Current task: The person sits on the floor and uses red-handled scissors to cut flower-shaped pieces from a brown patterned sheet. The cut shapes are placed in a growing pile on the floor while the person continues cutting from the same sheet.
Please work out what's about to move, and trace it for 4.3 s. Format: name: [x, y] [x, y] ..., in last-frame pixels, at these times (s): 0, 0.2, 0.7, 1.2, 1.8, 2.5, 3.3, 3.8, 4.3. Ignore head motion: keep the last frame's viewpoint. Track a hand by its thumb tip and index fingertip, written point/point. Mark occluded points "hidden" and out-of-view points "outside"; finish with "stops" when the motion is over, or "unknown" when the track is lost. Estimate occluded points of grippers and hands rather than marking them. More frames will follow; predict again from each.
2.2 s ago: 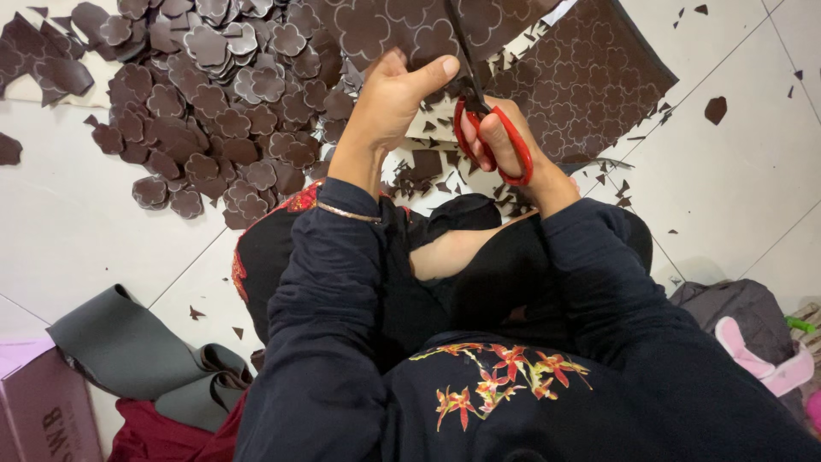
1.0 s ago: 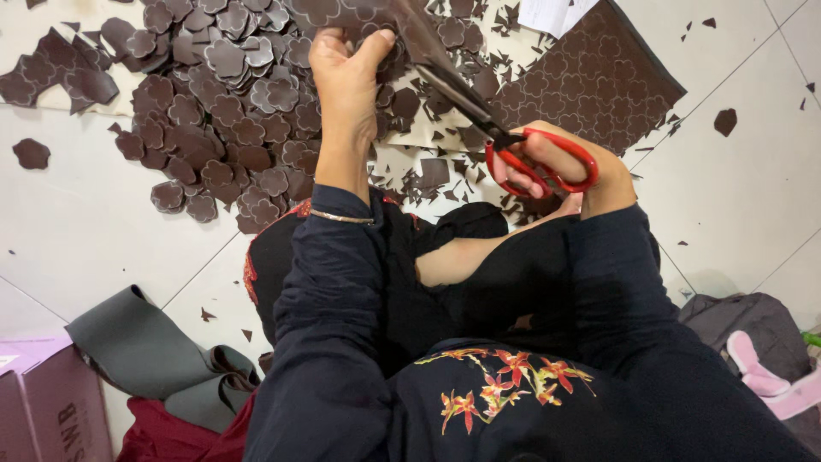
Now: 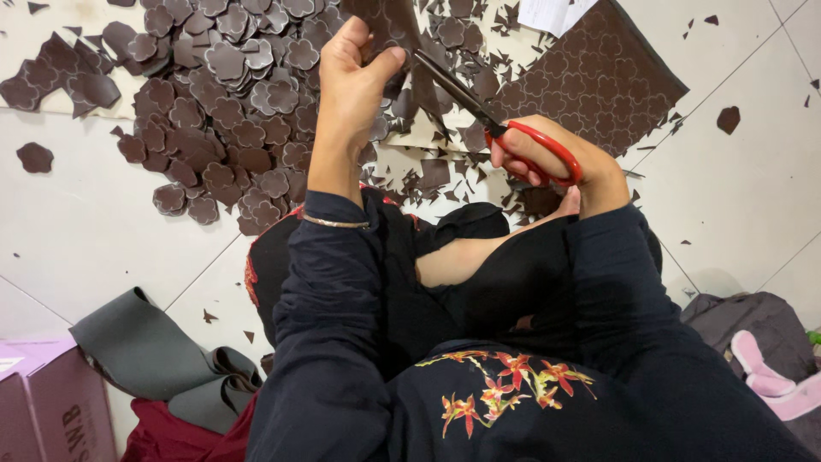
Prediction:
red-handled scissors: [498, 130] [495, 132] [500, 134] [490, 135] [479, 131] [477, 138] [479, 109] [457, 144] [448, 127]
brown flower-patterned sheet: [387, 28] [401, 34] [434, 48] [443, 50] [451, 41] [448, 26] outside [469, 32] [450, 44]
left hand: [402, 52]/[399, 24] [400, 55]/[397, 29] [415, 74]/[406, 33] [422, 88]/[421, 21] [423, 89]/[422, 38] [425, 88]/[418, 47] [345, 66]/outside [410, 65]/[423, 65] [394, 51]/[395, 48]
right hand: [506, 130]/[504, 167] [499, 130]/[498, 169] [528, 137]/[501, 170] [522, 149]/[489, 172] [499, 152]/[468, 165] [501, 154]/[466, 175] [496, 124]/[458, 142] [473, 157]/[444, 170] [453, 141]/[437, 153]

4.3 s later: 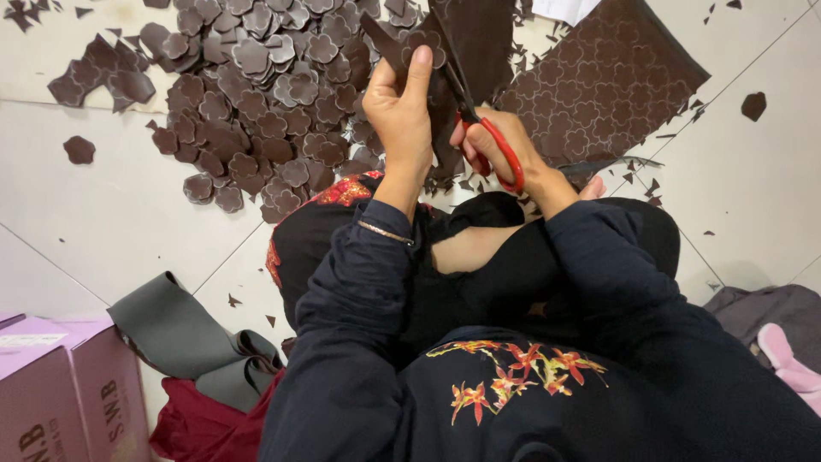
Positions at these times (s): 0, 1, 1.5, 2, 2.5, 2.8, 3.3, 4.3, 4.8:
red-handled scissors: [471, 118] [477, 116] [474, 117] [477, 116] [477, 113] [479, 113] [484, 113] [489, 115] [492, 114]
brown flower-patterned sheet: [472, 45] [458, 50] [452, 51] [453, 50] [451, 43] [452, 45] [454, 44] [446, 51] [448, 51]
left hand: [423, 53]/[424, 50] [425, 53]/[425, 55] [439, 55]/[432, 53] [432, 52]/[426, 50] [435, 54]/[428, 48] [435, 55]/[428, 49] [437, 56]/[432, 50] [438, 60]/[423, 43] [441, 62]/[428, 42]
right hand: [475, 129]/[460, 142] [489, 127]/[461, 142] [481, 128]/[458, 142] [483, 128]/[466, 140] [492, 123]/[463, 141] [493, 123]/[468, 142] [501, 131]/[478, 140] [501, 135]/[478, 136] [504, 135]/[488, 139]

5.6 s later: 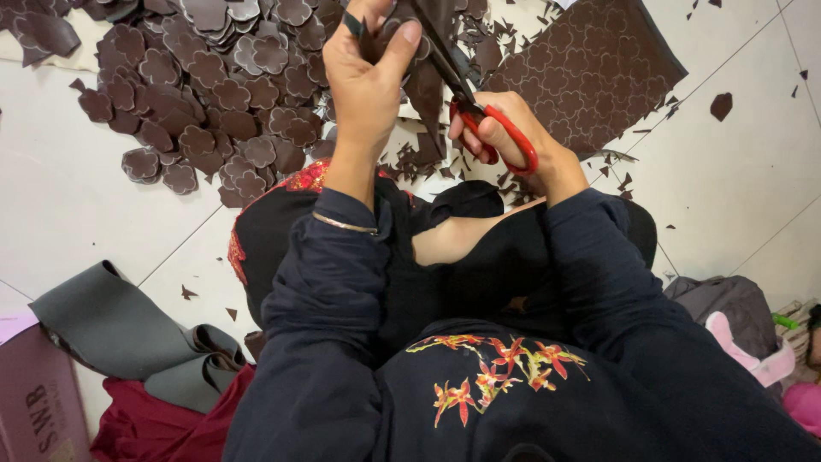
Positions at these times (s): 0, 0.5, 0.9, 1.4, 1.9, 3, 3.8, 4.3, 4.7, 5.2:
red-handled scissors: [470, 108] [475, 111] [479, 110] [483, 111] [488, 112] [495, 93] [553, 45] [536, 47] [504, 62] [457, 102]
brown flower-patterned sheet: [430, 31] [438, 31] [443, 30] [438, 26] [439, 30] [445, 27] [331, 59] stops
brown flower cutout: hidden hidden hidden hidden hidden [413, 51] [485, 51] [468, 72] [405, 35] [377, 11]
left hand: [414, 28]/outside [427, 36]/outside [432, 40]/outside [435, 52]/[429, 0] [435, 62]/outside [427, 49]/[416, 12] [469, 66]/[478, 53] [461, 66]/[461, 72] [405, 26]/[397, 15] [381, 7]/outside
right hand: [488, 123]/[458, 137] [501, 129]/[465, 141] [502, 132]/[471, 145] [512, 132]/[473, 145] [508, 133]/[488, 147] [491, 99]/[487, 132] [507, 57]/[515, 49] [494, 74]/[500, 61] [482, 73]/[476, 69] [446, 120]/[444, 113]

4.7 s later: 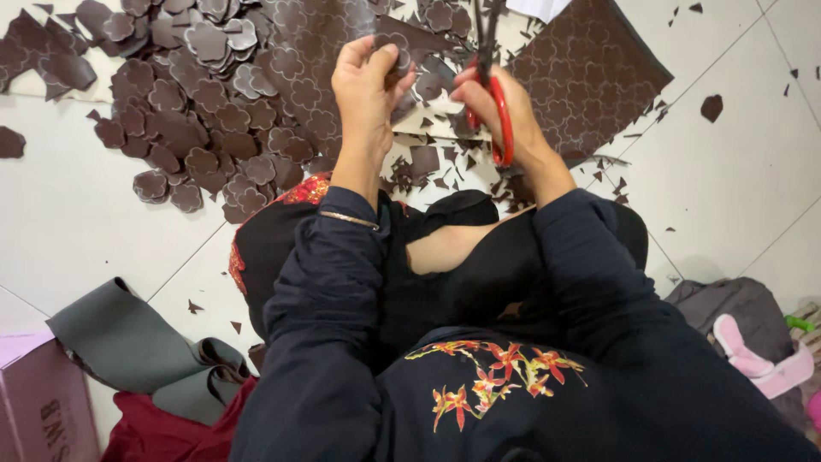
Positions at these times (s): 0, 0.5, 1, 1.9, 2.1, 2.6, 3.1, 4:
red-handled scissors: [485, 74] [445, 115] [452, 105] stops
brown flower cutout: [391, 55] [363, 35] [415, 44] [418, 52] [416, 51] [406, 50] [405, 48] [402, 44]
left hand: [390, 47]/[383, 37] [366, 32]/[344, 15] [419, 50]/[403, 27] [427, 53]/[411, 31] [425, 51]/[411, 32] [416, 50]/[403, 29] [414, 47]/[397, 26] [414, 43]/[392, 22]
right hand: [464, 86]/[460, 83] [434, 132]/[434, 126] [446, 122]/[437, 115] [465, 114]/[449, 128] [469, 114]/[454, 130] [475, 118]/[468, 133] [478, 118]/[461, 133] [474, 118]/[458, 134]

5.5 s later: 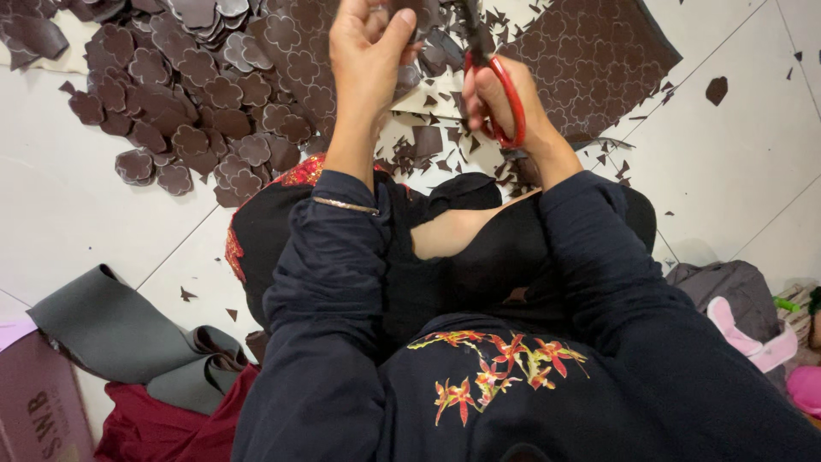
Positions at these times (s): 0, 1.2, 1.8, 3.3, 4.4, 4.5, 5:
red-handled scissors: [481, 54] [480, 61] [470, 77] [473, 69] [563, 97] [540, 96] [518, 85]
brown flower cutout: [408, 18] [420, 41] [419, 54] [429, 56] hidden hidden hidden
left hand: [407, 13]/outside [422, 30]/[419, 22] [418, 34]/[408, 35] [416, 31]/[410, 28] [441, 86]/[442, 63] [445, 104]/[445, 79] [458, 139]/[469, 118]
right hand: [481, 72]/[470, 93] [473, 67]/[455, 82] [464, 90]/[450, 100] [475, 74]/[459, 99] [537, 75]/[544, 73] [529, 88]/[540, 86] [503, 75]/[517, 67]

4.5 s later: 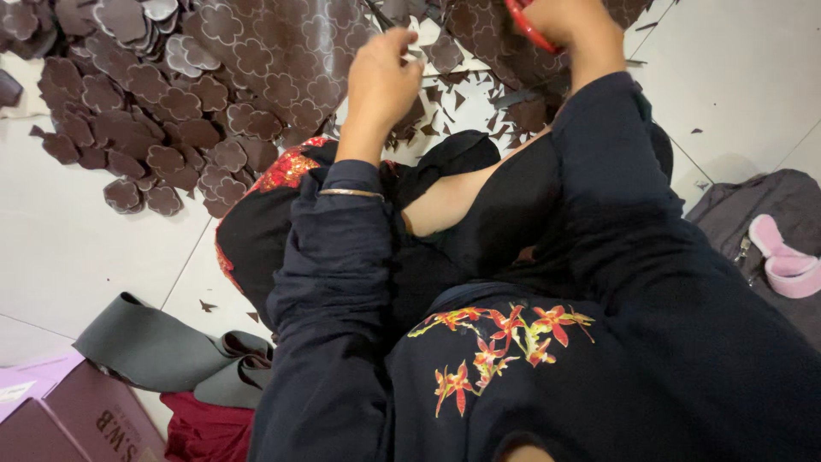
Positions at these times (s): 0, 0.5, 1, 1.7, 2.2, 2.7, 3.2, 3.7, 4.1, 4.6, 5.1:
red-handled scissors: [526, 22] [497, 15] outside outside [430, 9] [429, 7] [428, 5] [437, 7] outside [437, 1] [440, 1]
brown flower cutout: [444, 54] [443, 52] [429, 40] [417, 6] outside outside outside outside outside outside outside
left hand: [419, 57]/[413, 28] [442, 92]/[451, 66] [440, 43]/[433, 28] outside outside outside outside outside outside outside outside
right hand: [512, 15]/[525, 9] [478, 8]/outside unknown

